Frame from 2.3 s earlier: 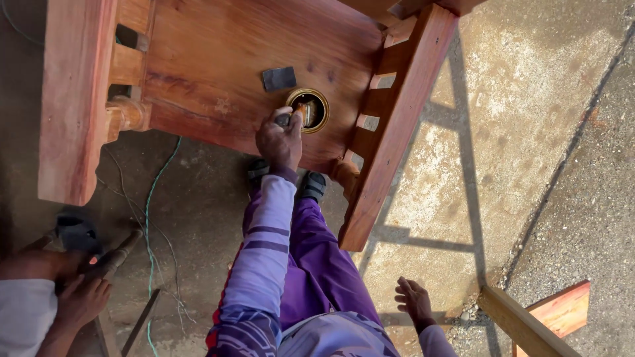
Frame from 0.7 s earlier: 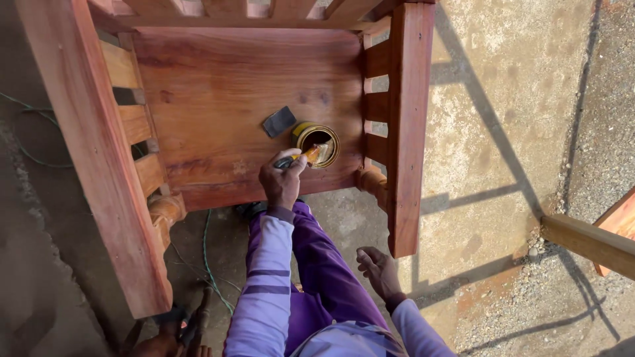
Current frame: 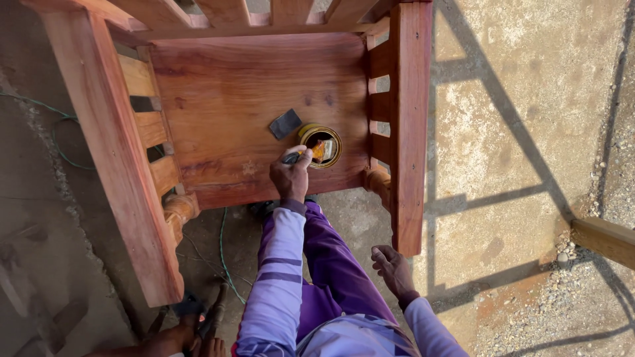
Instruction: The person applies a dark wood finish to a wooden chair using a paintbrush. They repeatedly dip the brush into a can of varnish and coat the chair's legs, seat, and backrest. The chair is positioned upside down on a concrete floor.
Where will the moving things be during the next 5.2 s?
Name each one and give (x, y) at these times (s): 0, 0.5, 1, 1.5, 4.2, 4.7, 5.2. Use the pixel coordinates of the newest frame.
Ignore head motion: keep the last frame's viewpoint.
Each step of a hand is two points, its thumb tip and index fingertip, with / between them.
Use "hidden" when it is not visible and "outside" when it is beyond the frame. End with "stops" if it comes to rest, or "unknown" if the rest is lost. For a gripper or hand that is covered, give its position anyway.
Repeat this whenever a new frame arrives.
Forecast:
orange-handled paintbrush: (313, 153) (303, 160) (323, 162) (294, 179) outside (51, 75) (110, 82)
left hand: (307, 150)/(303, 149) (296, 161)/(293, 155) (320, 182)/(331, 171) (297, 193)/(289, 179) outside (66, 109)/(62, 92) (145, 101)/(141, 93)
right hand: (374, 249)/(372, 252) (358, 255)/(356, 256) (357, 256)/(355, 256) (345, 248)/(345, 251) unknown

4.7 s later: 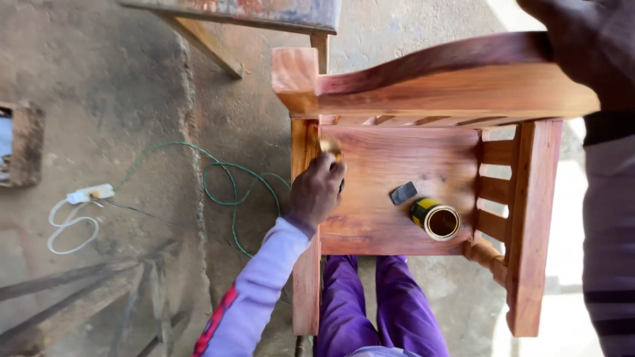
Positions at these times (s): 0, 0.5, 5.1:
orange-handled paintbrush: (333, 161) (343, 161) (361, 307)
left hand: (334, 183)/(338, 173) (361, 176)/(358, 170) (384, 307)/(378, 302)

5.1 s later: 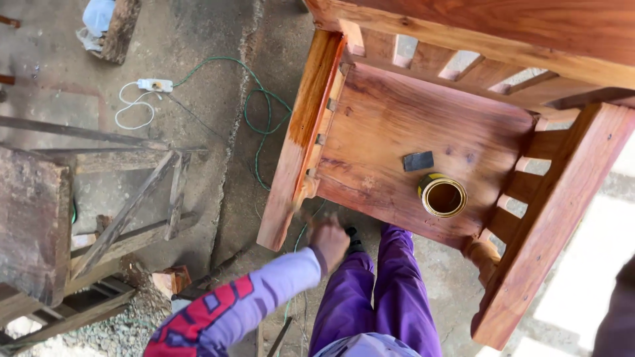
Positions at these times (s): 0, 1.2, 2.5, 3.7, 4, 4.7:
orange-handled paintbrush: (316, 222) (269, 239) (290, 257) (290, 207) (302, 202) (278, 150)
left hand: (337, 231)/(334, 226) (297, 242)/(297, 239) (304, 275)/(302, 270) (305, 231)/(301, 229) (309, 225)/(308, 222) (280, 174)/(283, 162)
right hand: (596, 297)/(576, 287) outside outside outside (456, 346)/(457, 347) (452, 323)/(456, 320)

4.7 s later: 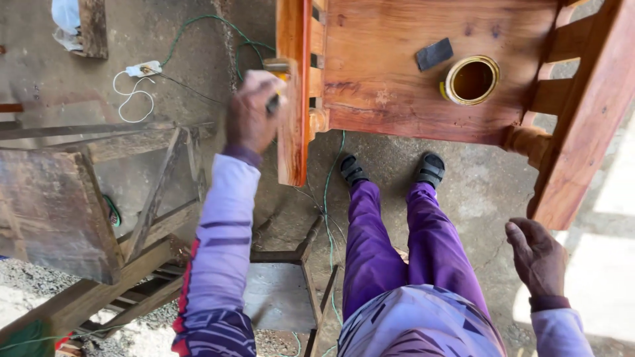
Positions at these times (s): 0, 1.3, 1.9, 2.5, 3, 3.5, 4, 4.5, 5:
orange-handled paintbrush: (277, 83) (266, 217) (260, 203) (277, 136) (263, 118) (238, 121) (245, 189) (226, 13) (201, 33)
left hand: (286, 112)/(285, 96) (267, 238)/(269, 227) (262, 210)/(265, 201) (277, 145)/(280, 134) (266, 141)/(265, 128) (244, 123)/(243, 117) (247, 194)/(248, 187) (234, 25)/(232, 12) (206, 46)/(200, 38)
right hand: (509, 229)/(513, 226) (423, 299)/(424, 300) (445, 292)/(447, 292) (461, 268)/(460, 272) (462, 261)/(463, 264) (441, 273)/(444, 276) (425, 293)/(428, 294) (435, 263)/(439, 267) (442, 203)/(445, 208)

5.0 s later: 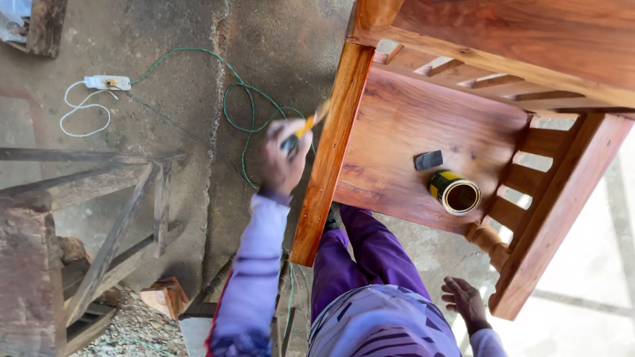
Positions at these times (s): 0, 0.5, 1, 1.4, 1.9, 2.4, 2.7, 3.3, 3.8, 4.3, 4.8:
orange-handled paintbrush: (308, 125) (307, 110) (303, 132) (285, 267) (284, 286) (296, 236) (303, 226) (301, 221) (300, 219) (304, 348) (351, 330)
left hand: (310, 138)/(304, 129) (313, 119)/(305, 116) (304, 140)/(297, 136) (284, 266)/(280, 264) (284, 291)/(278, 286) (306, 240)/(299, 238) (304, 231)/(299, 222) (301, 232)/(295, 225) (301, 227)/(294, 220) (306, 356)/(299, 350) (357, 338)/(350, 337)
right hand: (449, 279)/(446, 280) (451, 277)/(448, 280) (453, 259)/(451, 261) (448, 279)/(447, 279) (432, 337)/(433, 336) (438, 343)/(439, 339) (442, 341)/(441, 337) (441, 325)/(441, 322) (444, 327)/(443, 322) (424, 337)/(420, 331) (421, 285)/(420, 280)

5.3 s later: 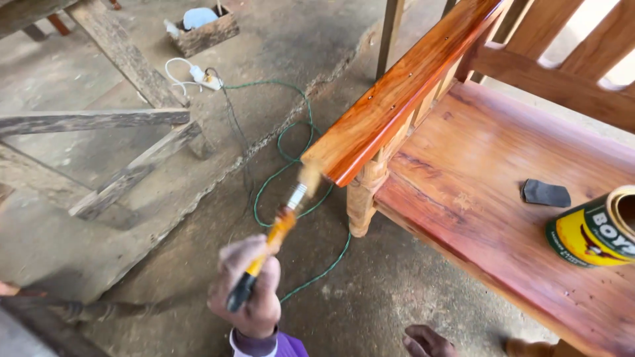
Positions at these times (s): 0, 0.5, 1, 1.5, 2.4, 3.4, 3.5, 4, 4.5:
orange-handled paintbrush: (278, 233) (283, 228) (290, 222) (308, 206) (302, 200) (255, 178) (287, 191) (298, 240) (234, 228)
left hand: (269, 259)/(258, 243) (278, 260)/(269, 245) (299, 244)/(280, 230) (316, 244)/(292, 226) (292, 225)/(295, 210) (236, 189)/(241, 177) (270, 209)/(271, 197) (301, 267)/(289, 252) (270, 257)/(254, 249)
right hand: (408, 337)/(410, 329) (438, 334)/(449, 319) (422, 338)/(432, 319) (433, 356)/(441, 334) (421, 356)/(426, 335) (394, 335)/(403, 317) (388, 334)/(398, 317) outside/(411, 337) (351, 319)/(360, 300)

